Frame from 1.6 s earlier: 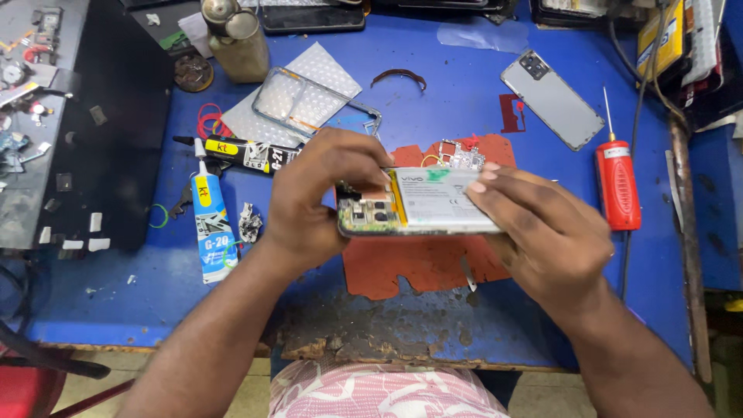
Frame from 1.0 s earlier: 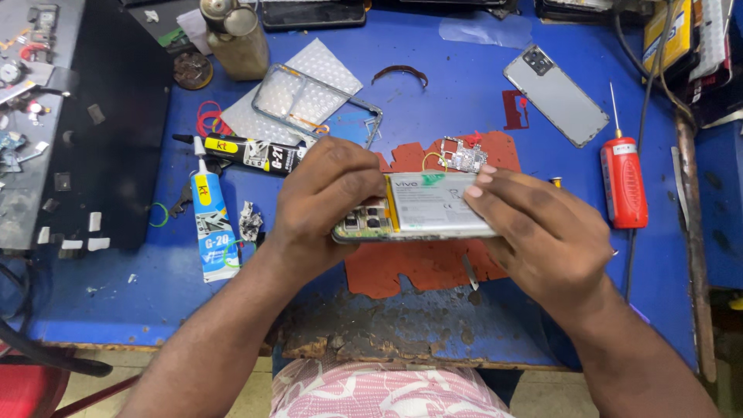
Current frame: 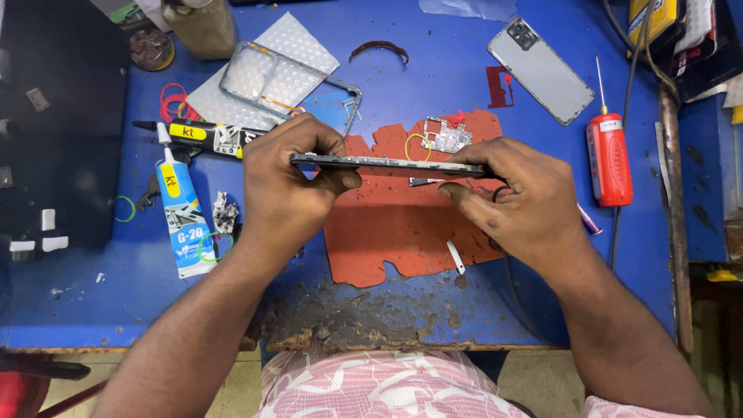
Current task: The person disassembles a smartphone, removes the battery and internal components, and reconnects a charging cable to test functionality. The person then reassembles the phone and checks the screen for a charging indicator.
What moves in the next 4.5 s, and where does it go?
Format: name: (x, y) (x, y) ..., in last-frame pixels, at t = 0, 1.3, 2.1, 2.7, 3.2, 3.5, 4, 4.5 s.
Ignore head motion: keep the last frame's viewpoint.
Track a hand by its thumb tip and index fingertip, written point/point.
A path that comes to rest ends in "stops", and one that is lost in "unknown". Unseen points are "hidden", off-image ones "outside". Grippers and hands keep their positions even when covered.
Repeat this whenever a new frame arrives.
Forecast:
opened black smartphone: (389, 166) (399, 198) (401, 179) (401, 177) (400, 178) (399, 178) (401, 177) (402, 172)
left hand: (357, 175)/(334, 163) (356, 189)/(348, 177) (365, 185)/(347, 169) (364, 181)/(349, 170) (366, 182)/(350, 171) (365, 181)/(351, 171) (363, 181)/(349, 169) (371, 183)/(349, 167)
right hand: (449, 191)/(458, 160) (461, 199)/(469, 175) (454, 201)/(453, 182) stops

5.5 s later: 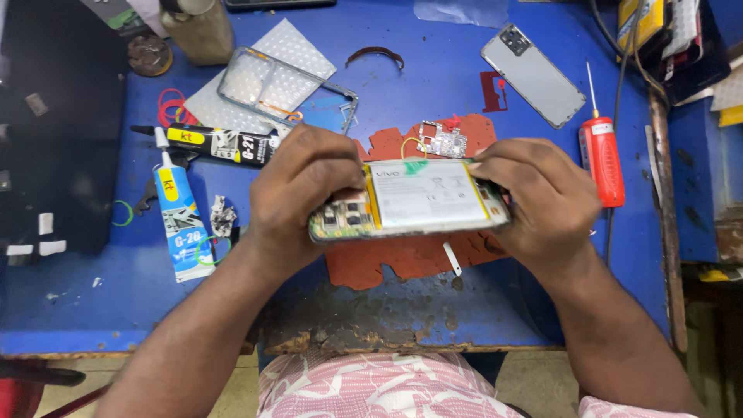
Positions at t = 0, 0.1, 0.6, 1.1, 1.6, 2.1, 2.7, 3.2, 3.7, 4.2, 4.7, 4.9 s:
opened black smartphone: (411, 201) (410, 206) (411, 209) (415, 210) (413, 210) (416, 211) (410, 197) (395, 179) stops
black charging cable: (522, 308) (520, 307) (526, 306) (533, 301) (530, 299) (526, 299) (531, 301) (501, 299) (504, 296) (504, 291) stops
left hand: (366, 192)/(353, 175) (369, 199)/(354, 180) (370, 214)/(361, 188) (372, 222)/(365, 193) (370, 222)/(362, 194) (372, 219)/(367, 189) (361, 189)/(367, 170) (364, 189)/(346, 172) stops
right hand: (464, 180)/(481, 161) (464, 180)/(487, 163) (458, 183)/(498, 164) (462, 181)/(494, 174) (463, 184)/(488, 172) (463, 186)/(487, 173) (463, 193)/(477, 172) (435, 207)/(441, 193) (444, 210)/(443, 191) stops

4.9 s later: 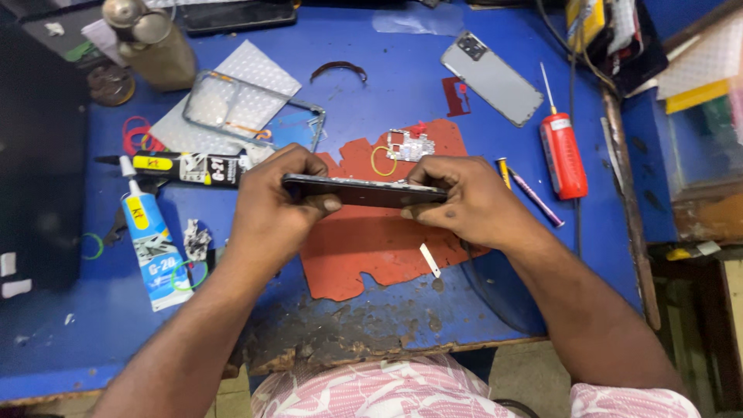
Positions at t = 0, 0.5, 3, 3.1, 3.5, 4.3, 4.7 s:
opened black smartphone: (365, 192) (366, 186) (330, 142) (328, 143) (320, 140) (307, 135) (329, 125)
black charging cable: (483, 290) (479, 296) (419, 303) (416, 303) (405, 309) stops
left hand: (337, 203)/(317, 186) (341, 197)/(320, 180) (280, 152)/(366, 140) (276, 153)/(364, 139) (267, 149)/(354, 147) (253, 141)/(356, 127) (273, 126)/(373, 120)

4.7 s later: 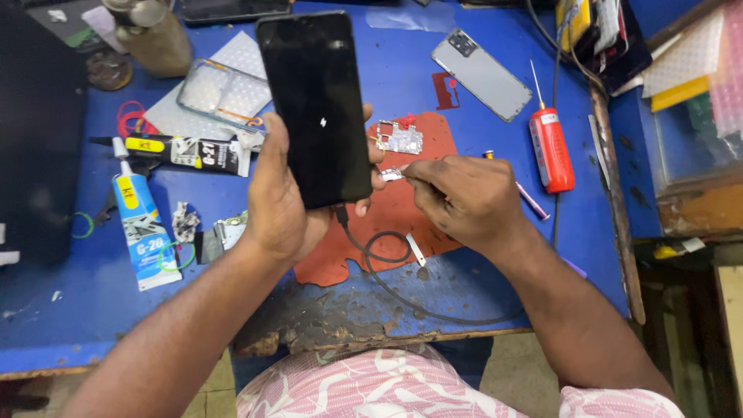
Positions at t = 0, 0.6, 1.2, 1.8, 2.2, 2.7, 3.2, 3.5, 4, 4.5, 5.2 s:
opened black smartphone: (317, 110) (334, 136) (333, 142) (315, 133) (326, 141) (326, 141) (339, 149) (349, 153) (289, 113) (394, 134) (375, 175)
white Vivo phone battery: hidden hidden hidden hidden hidden hidden hidden hidden hidden (376, 155) (374, 194)
black charging cable: (392, 293) (370, 291) (364, 286) (367, 270) (368, 278) (369, 280) (368, 292) (376, 293) (374, 289) (366, 274) (366, 274)
left hand: (259, 109)/(362, 107) (274, 144)/(365, 151) (271, 147)/(368, 147) (259, 136)/(359, 137) (268, 142)/(361, 146) (267, 141)/(362, 147) (275, 140)/(374, 159) (284, 141)/(379, 164) (227, 123)/(319, 117) (392, 189)/(336, 94) (383, 188)/(396, 173)
right hand: (415, 177)/(414, 173) (411, 187)/(403, 182) (419, 188)/(406, 182) (434, 156)/(428, 146) (424, 162)/(421, 153) (423, 162)/(421, 153) (429, 167)/(424, 154) (421, 175)/(410, 171) (354, 245)/(361, 253) (398, 175)/(396, 136) (414, 162)/(409, 143)

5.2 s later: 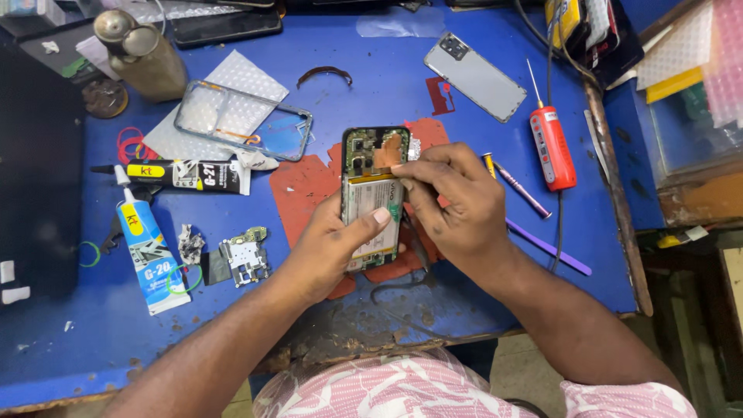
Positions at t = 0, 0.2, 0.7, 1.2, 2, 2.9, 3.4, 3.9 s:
opened black smartphone: (374, 197) (373, 196) (371, 192) (372, 186) (337, 179) (358, 193) (379, 210) (378, 220)
white Vivo phone battery: (374, 217) (373, 217) (375, 211) (372, 206) (391, 204) (431, 155) stops
orange flex ribbon cable: hidden hidden hidden hidden (349, 192) (371, 212) (387, 226) (385, 235)
left hand: (382, 211)/(394, 193) (380, 212)/(392, 196) (363, 197)/(392, 190) (339, 195)/(383, 180) (304, 169)/(357, 172) (316, 176)/(378, 177) (352, 194)/(400, 206) (364, 205)/(404, 217)
right hand: (412, 184)/(405, 166) (414, 186)/(406, 165) (406, 186)/(417, 174) (378, 212)/(399, 204) (416, 206)/(427, 215) (437, 161)/(440, 153) (399, 194)/(397, 178) (398, 204)/(404, 189)

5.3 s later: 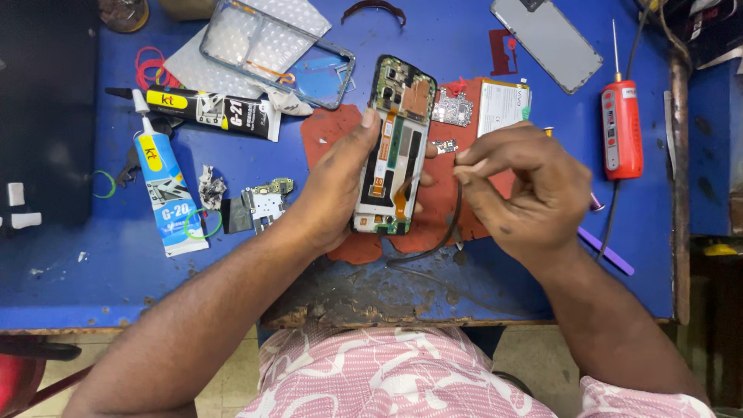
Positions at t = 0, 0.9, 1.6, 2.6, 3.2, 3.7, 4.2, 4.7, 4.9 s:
opened black smartphone: (395, 145) (371, 139) (380, 148) (383, 142) (362, 125) stops
orange flex ribbon cable: (409, 174) (390, 150) (396, 157) (398, 158) (473, 118) (451, 143) (432, 181) (424, 178) (427, 178)
left hand: (367, 113)/(422, 142) (336, 105)/(397, 118) (343, 105)/(402, 124) (355, 112)/(412, 134) (364, 114)/(339, 61) (392, 133)/(378, 82) (421, 190)/(410, 185) (417, 188)/(406, 178) (417, 189)/(409, 178)
right hand: (454, 167)/(481, 160) (405, 212)/(415, 203) (404, 219)/(423, 223) (409, 206)/(429, 183) (517, 122)/(558, 92) (480, 143)/(520, 116) (449, 175)/(480, 141) (440, 184)/(464, 146) (440, 186)/(463, 149)

